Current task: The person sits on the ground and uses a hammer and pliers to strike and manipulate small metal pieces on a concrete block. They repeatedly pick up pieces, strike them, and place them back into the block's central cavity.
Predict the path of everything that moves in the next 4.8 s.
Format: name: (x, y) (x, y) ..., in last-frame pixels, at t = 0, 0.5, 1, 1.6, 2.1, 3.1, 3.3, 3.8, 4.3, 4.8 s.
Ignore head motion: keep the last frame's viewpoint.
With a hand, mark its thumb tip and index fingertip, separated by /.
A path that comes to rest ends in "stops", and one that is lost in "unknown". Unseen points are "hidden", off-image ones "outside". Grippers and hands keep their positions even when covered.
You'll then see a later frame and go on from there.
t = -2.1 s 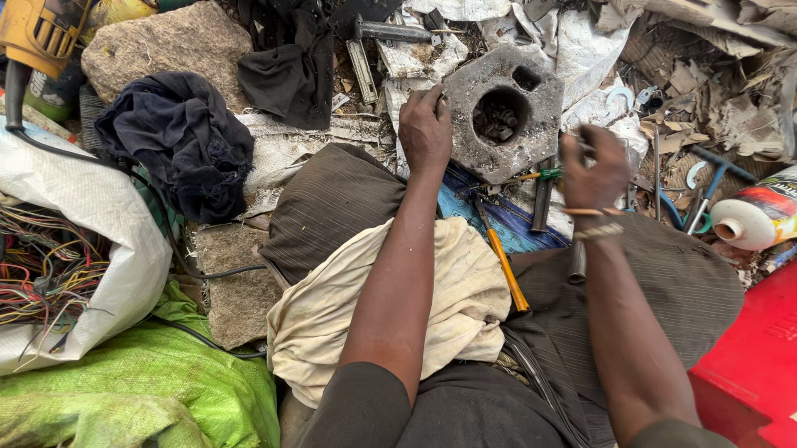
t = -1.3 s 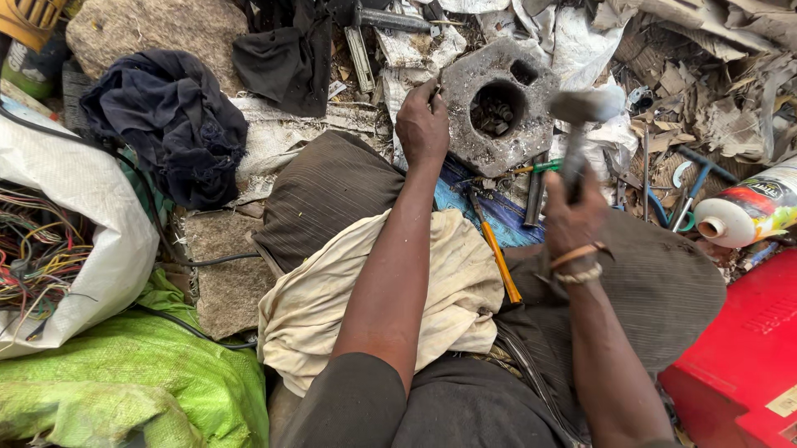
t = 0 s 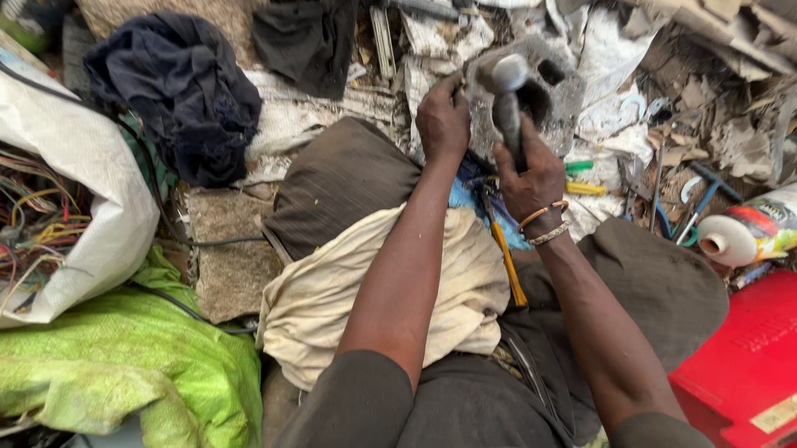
steel hammer: (507, 106) (499, 113) (511, 110) (503, 114) (519, 114) (506, 111) (503, 111) (530, 107) (660, 135) (648, 156)
small metal and white plastic part: (465, 85) (464, 85) (461, 86) (464, 85) (467, 85) (465, 83) hidden hidden hidden (561, 108)
left hand: (462, 96)/(458, 76) (460, 98)/(458, 80) (459, 96)/(456, 79) (459, 99)/(456, 81) (467, 91)/(459, 76) (462, 92)/(459, 74) (461, 94)/(460, 77) (461, 89)/(457, 69) (459, 84)/(454, 67) (553, 125)/(555, 102)
right hand: (499, 146)/(519, 115) (497, 153)/(515, 121) (501, 149)/(523, 117) (496, 151)/(514, 121) (506, 153)/(525, 127) (499, 143)/(517, 113) (498, 146)/(514, 117) (521, 151)/(542, 125) (641, 162)/(665, 151) (497, 243)/(509, 235)

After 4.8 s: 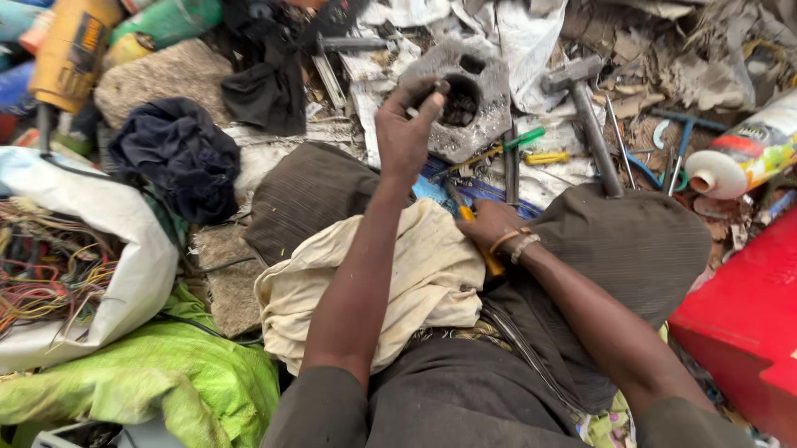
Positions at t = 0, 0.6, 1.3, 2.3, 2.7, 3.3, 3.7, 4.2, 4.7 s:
yellow-handled pliers: (471, 221) (506, 195) (498, 198) (480, 198) (483, 193) (476, 188) (439, 138) (397, 97) (412, 101)
small metal and white plastic part: (442, 87) (471, 129) (482, 136) (460, 153) (459, 163) (449, 134) (395, 86) hidden hidden
left hand: (439, 102)/(437, 84) (471, 146)/(462, 121) (481, 155)/(471, 133) (456, 146)/(452, 160) (431, 143)/(450, 147) (498, 178)/(505, 179) (463, 128)/(464, 137) (421, 78)/(412, 92) (435, 81)/(431, 98)
right hand: (460, 226)/(476, 218) (492, 201)/(486, 180) (483, 205)/(496, 170) (469, 202)/(474, 180) (469, 195)/(473, 187) (468, 208)/(457, 202) (458, 189)/(451, 165) (464, 21)/(461, 25) (532, 38)/(529, 29)

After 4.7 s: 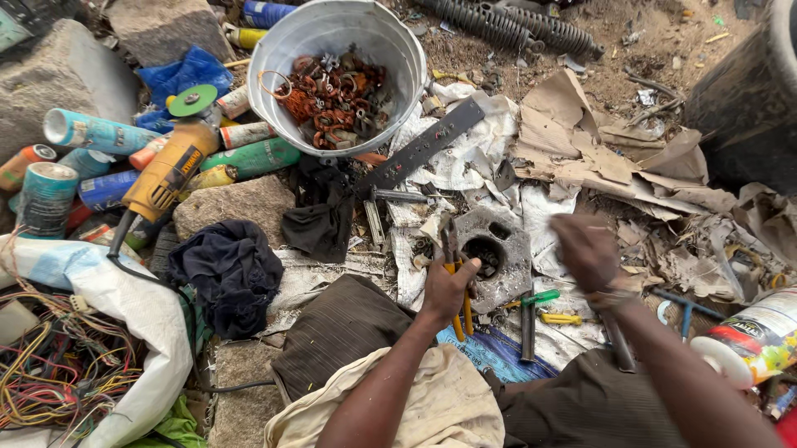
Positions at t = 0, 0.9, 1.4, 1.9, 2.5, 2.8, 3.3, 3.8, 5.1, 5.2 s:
yellow-handled pliers: (456, 274) (481, 281) (488, 312) (487, 318) (489, 319) (490, 320) (491, 329) (489, 332) (477, 318) (471, 312)
small metal and white plastic part: hidden (515, 253) (528, 283) (522, 305) (526, 302) (524, 305) (540, 309) (545, 305) (528, 288) (515, 266)
left hand: (478, 260)/(471, 272) (494, 288)/(481, 291) (492, 316)/(483, 315) (493, 321)/(483, 319) (494, 328)/(484, 305) (489, 323)/(478, 315) (490, 337)/(481, 325) (492, 343)/(482, 336) (487, 328)/(472, 325) (482, 323)/(469, 323)
right hand: (560, 234)/(558, 227) (517, 260)/(521, 242) (536, 285)/(522, 300) (538, 296)/(521, 301) (528, 295)/(519, 295) (530, 301)/(524, 300) (526, 321)/(537, 300) (542, 310)/(552, 299) (565, 312)/(564, 294) (568, 313)/(557, 309)

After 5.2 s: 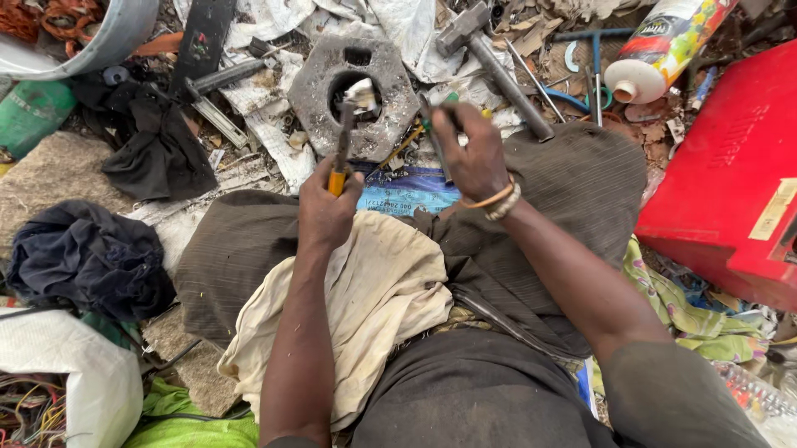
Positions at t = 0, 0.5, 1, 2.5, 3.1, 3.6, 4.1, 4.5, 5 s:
yellow-handled pliers: (337, 174) (348, 177) (373, 188) (287, 189) (278, 175) stops
small metal and white plastic part: (361, 95) (388, 112) (417, 131) (434, 180) (413, 178) (398, 187) (408, 183) (403, 181) (397, 152)
left hand: (359, 177)/(348, 185) (379, 186)/(370, 183) (400, 198)/(388, 198) (362, 156)/(346, 141) (403, 171)/(400, 162) (396, 182)/(391, 181) (406, 195)/(400, 181) (401, 182)/(396, 175) (397, 157)/(390, 148)
right hand: (439, 117)/(432, 118) (422, 143)/(424, 120) (407, 137)/(412, 131) (444, 160)/(422, 158) (422, 173)/(421, 165) (407, 189)/(406, 177) (414, 182)/(414, 174) (411, 179)/(409, 173) (409, 155)/(401, 152)

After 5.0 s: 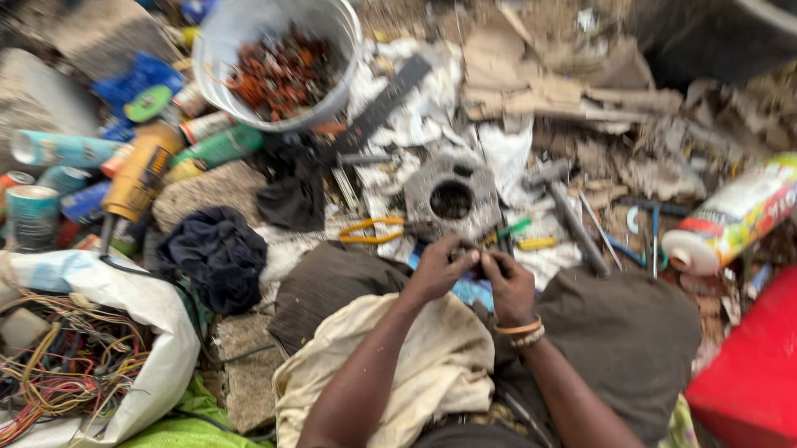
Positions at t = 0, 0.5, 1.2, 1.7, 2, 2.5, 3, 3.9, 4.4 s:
steel hammer: (567, 214) (567, 214) (561, 202) (569, 210) (583, 212) (567, 229) (555, 226) (506, 265) (519, 262)
small metal and white plastic part: (477, 253) (455, 239) hidden hidden hidden (462, 270) (478, 270) (470, 267) (473, 266)
left hand: (477, 256)/(473, 248) (460, 242)/(455, 235) (460, 254)/(460, 248) (462, 260)/(463, 256) (460, 263)/(457, 258) (460, 264)/(452, 268) (473, 268)/(470, 266) (474, 270)/(457, 265) (474, 271)/(457, 265)
right hand: (486, 259)/(479, 255) (516, 237)/(518, 228) (557, 243)/(577, 234) (574, 235)/(589, 234) (578, 232)/(592, 237) (560, 242)/(578, 239) (555, 242)/(573, 244) (525, 279)/(541, 272) (532, 273)/(549, 268)

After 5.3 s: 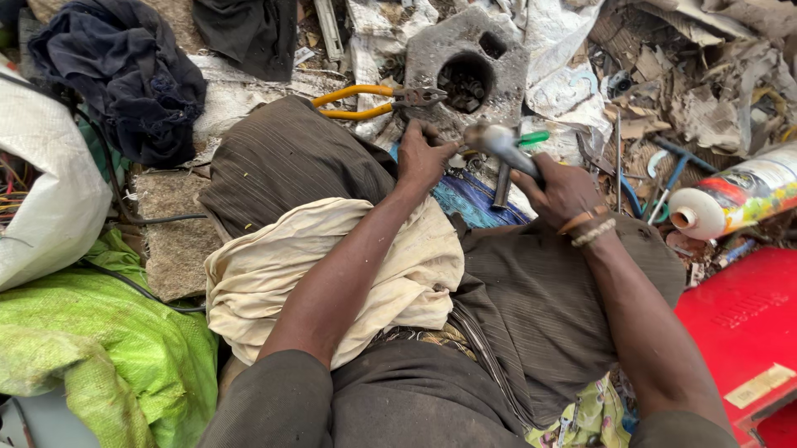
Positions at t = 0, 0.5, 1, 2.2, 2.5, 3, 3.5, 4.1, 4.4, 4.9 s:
steel hammer: (511, 152) (550, 131) (622, 122) stops
yellow-handled pliers: (377, 100) (377, 100) (377, 100) (615, 192) (594, 208) (564, 200) (577, 191) (584, 195) (610, 206) (624, 196)
small metal and white plastic part: (458, 144) hidden hidden (457, 18) (478, 52) (513, 108) (547, 164) (556, 167) (560, 169) (567, 172)
left hand: (453, 147)/(435, 137) (453, 144)/(437, 135) (450, 98)/(459, 76) (452, 16)/(464, 1) (451, 17)/(460, 2) (454, 27)/(461, 17) (548, 170)/(556, 152) (548, 157)/(544, 147) (556, 172)/(545, 169) (563, 172)/(559, 164)
right hand: (516, 176)/(536, 177) (545, 150)/(565, 154) (484, 111)/(489, 91) (667, 131)/(656, 126) (607, 146)/(587, 148) (552, 164)/(539, 161) (550, 159)/(553, 156) (556, 162)/(558, 165) (558, 185)/(579, 179) (571, 183)/(588, 173)

